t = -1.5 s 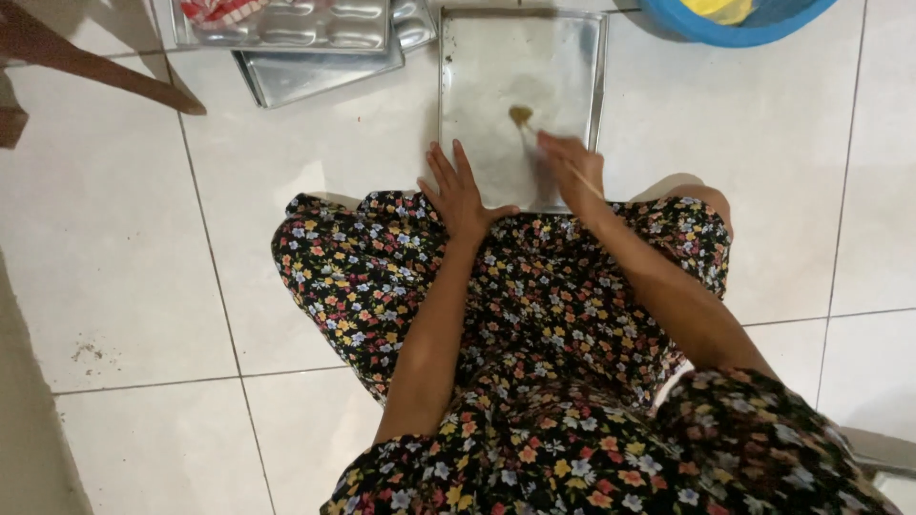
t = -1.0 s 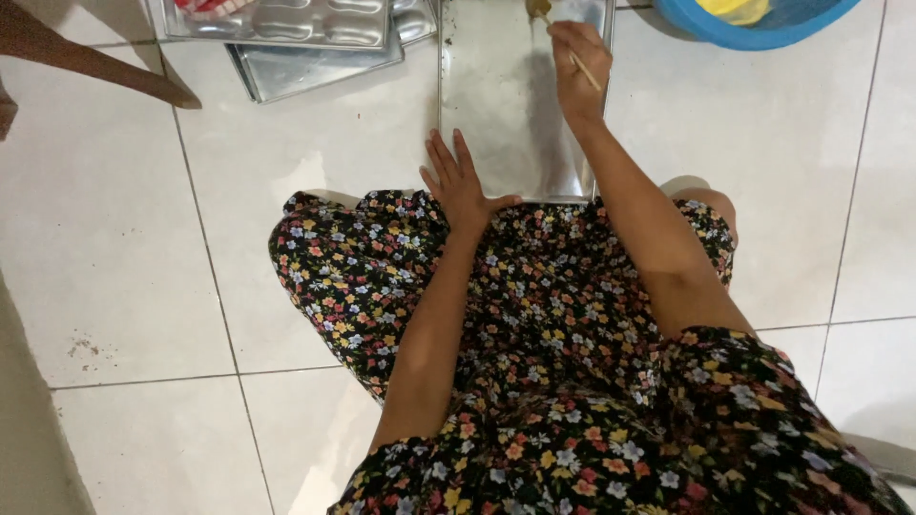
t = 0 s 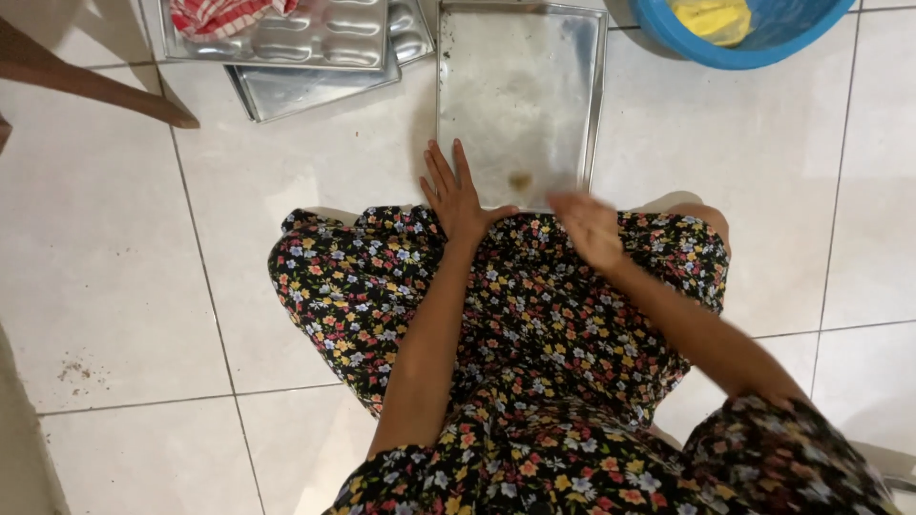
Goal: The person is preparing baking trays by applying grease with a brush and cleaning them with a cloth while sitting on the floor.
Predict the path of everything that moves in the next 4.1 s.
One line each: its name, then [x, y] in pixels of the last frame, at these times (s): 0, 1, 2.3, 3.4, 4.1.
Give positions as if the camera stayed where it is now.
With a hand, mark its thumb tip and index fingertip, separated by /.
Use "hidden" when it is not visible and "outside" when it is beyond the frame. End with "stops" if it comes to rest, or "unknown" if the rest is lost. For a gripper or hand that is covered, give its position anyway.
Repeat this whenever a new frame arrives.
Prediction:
flat rectangular metal baking tray: [518, 107] [514, 106] [503, 100] [502, 91] [504, 91]
wooden-handled pastry brush: [558, 215] [551, 109] [562, 77] [571, 64] [574, 34]
right hand: [551, 208]/[548, 200] [546, 105]/[550, 105] [546, 72]/[546, 68] [563, 45]/[567, 83] [558, 29]/[557, 23]

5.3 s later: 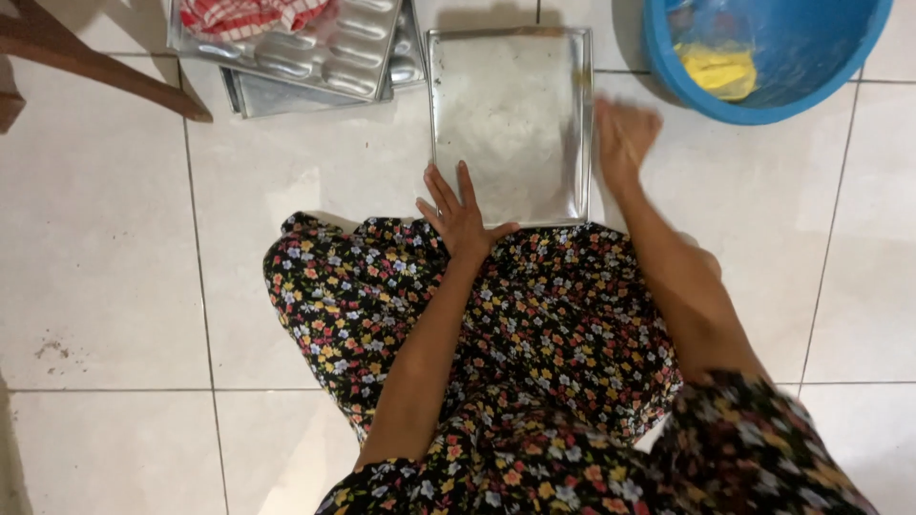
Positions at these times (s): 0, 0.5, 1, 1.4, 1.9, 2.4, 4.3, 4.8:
flat rectangular metal baking tray: [511, 127] [508, 127] [512, 124] [503, 150] [532, 103] [515, 155] [496, 190] [499, 193]
wooden-handled pastry brush: [605, 119] [625, 239] [619, 237] [607, 251] [629, 193] [457, 168] [457, 220] [465, 223]
left hand: [516, 225]/[458, 162] [525, 219]/[456, 165] [520, 220]/[457, 160] [526, 55]/[526, 19] outside [409, 125]/[394, 107] [384, 146]/[399, 125] [393, 147]/[390, 121]
right hand: [597, 105]/[601, 128] [609, 233]/[613, 251] [596, 231]/[598, 223] [587, 248]/[584, 245] [610, 186]/[612, 179] [448, 165]/[435, 154] [460, 216]/[485, 209] [476, 223]/[482, 216]

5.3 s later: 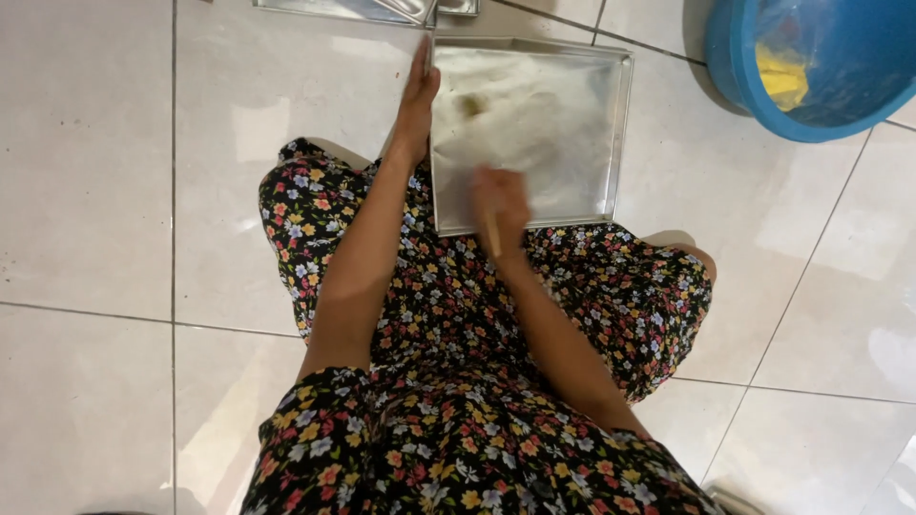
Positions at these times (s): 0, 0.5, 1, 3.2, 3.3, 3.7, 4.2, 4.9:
flat rectangular metal baking tray: [528, 134] [534, 135] [528, 137] [523, 136] [528, 136] [525, 138] [522, 134] [531, 112]
wooden-handled pastry brush: [484, 179] [528, 166] [507, 179] [586, 219] [610, 217] [592, 224] [604, 228] [496, 197]
left hand: [439, 69]/[424, 37] [445, 72]/[435, 43] [443, 75]/[431, 45] [435, 78]/[421, 42] [438, 77]/[425, 40] [439, 79]/[427, 44] [431, 78]/[421, 44] [441, 135]/[435, 101]
right hand: [485, 177]/[493, 166] [520, 180]/[525, 177] [502, 186]/[508, 180] [607, 218]/[603, 239] [609, 212]/[610, 214] [583, 220]/[581, 231] [591, 220]/[581, 242] [490, 202]/[491, 195]

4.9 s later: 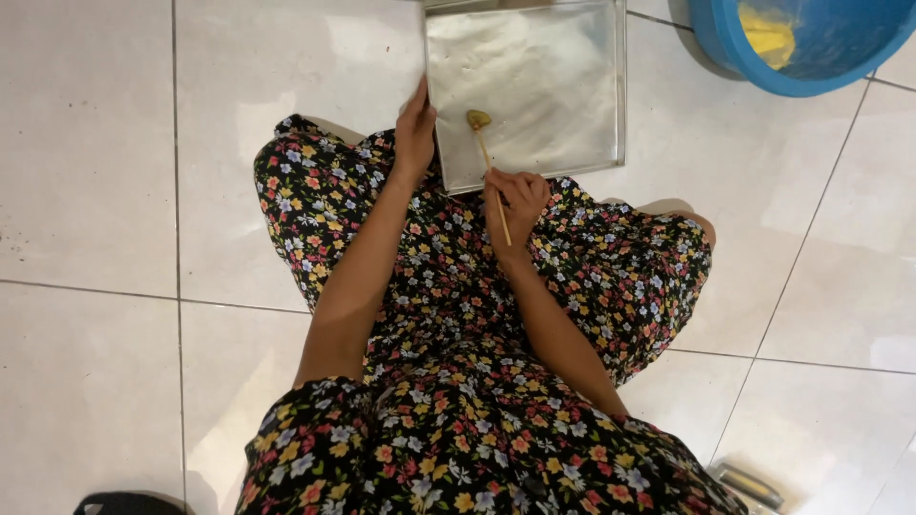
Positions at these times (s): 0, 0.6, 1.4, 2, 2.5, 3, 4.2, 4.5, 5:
flat rectangular metal baking tray: [527, 86] [547, 75] [547, 74] [543, 74] [544, 76] [545, 78] [548, 91] [548, 96] [543, 105]
wooden-handled pastry brush: [491, 176] [512, 175] [538, 177] [477, 194] [484, 200] [488, 205] [515, 184] [517, 182] [549, 176]
left hand: [435, 113]/[427, 77] [452, 116]/[446, 82] [451, 116]/[447, 84] [449, 116]/[445, 85] [449, 116]/[446, 86] [448, 117]/[446, 87] [450, 120]/[447, 89] stops
right hand: [486, 181]/[486, 174] [506, 167]/[507, 166] [535, 175]/[530, 174] [483, 190]/[482, 192] [490, 196]/[488, 197] [492, 200]/[493, 196] [508, 190]/[512, 181] [510, 187]/[515, 178] [531, 176]/[539, 168]

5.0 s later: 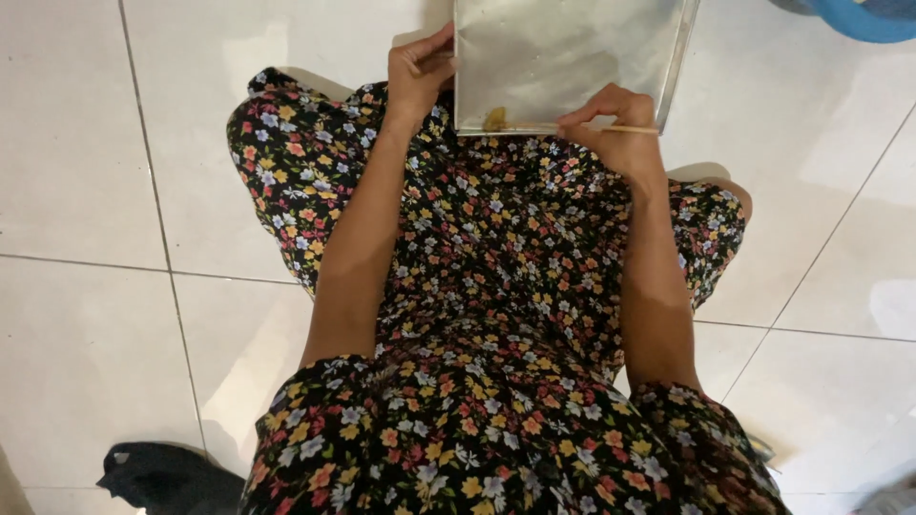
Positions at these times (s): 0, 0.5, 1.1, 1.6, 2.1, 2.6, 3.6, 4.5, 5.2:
flat rectangular metal baking tray: [568, 40] [570, 43] [569, 39] [568, 44] [574, 53] [568, 66] [569, 41] [576, 45] [595, 16]
wooden-handled pastry brush: [571, 127] [561, 121] [575, 117] [594, 123] [573, 109] [673, 143] [627, 122] outside outside
left hand: [459, 65]/[454, 26] [458, 65]/[455, 26] [456, 66]/[452, 28] [455, 63]/[450, 23] [457, 64]/[453, 25] [456, 69]/[454, 32] [456, 59]/[452, 25] [459, 86]/[454, 32] [469, 67]/[459, 8]
right hand: [551, 127]/[560, 118] [545, 121]/[554, 110] [562, 120]/[569, 112] [584, 127]/[594, 121] [591, 100]/[603, 90] [664, 143]/[675, 130] [627, 134]/[626, 125] outside outside

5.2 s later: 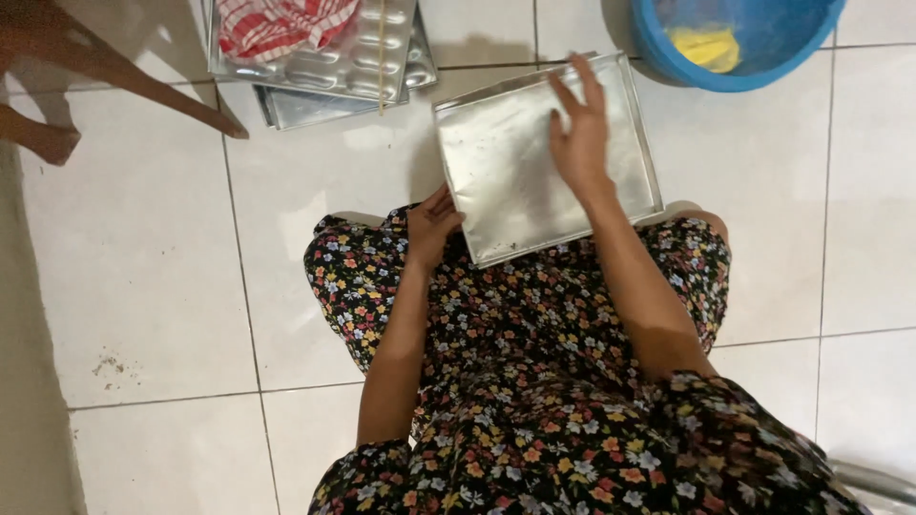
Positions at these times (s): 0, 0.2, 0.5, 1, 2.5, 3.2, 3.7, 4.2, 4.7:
flat rectangular metal baking tray: [547, 160] [545, 158] [552, 166] [551, 184] [529, 192] [611, 184] [849, 215] [884, 233] [876, 235]
left hand: [463, 217]/[449, 182] [460, 220]/[442, 187] [460, 226]/[441, 189] [441, 241]/[419, 207] [388, 180]/[350, 168] [468, 161]/[483, 157] [701, 175]/[705, 129] [840, 165]/[826, 143] [816, 193]/[836, 157]
right hand: [553, 112]/[540, 76] [660, 152]/[662, 131] [668, 174]/[673, 140] [683, 203]/[695, 170] [640, 204]/[648, 176] [724, 222]/[739, 198] [866, 310]/[895, 302] [846, 308]/[872, 308] [844, 308]/[879, 317]

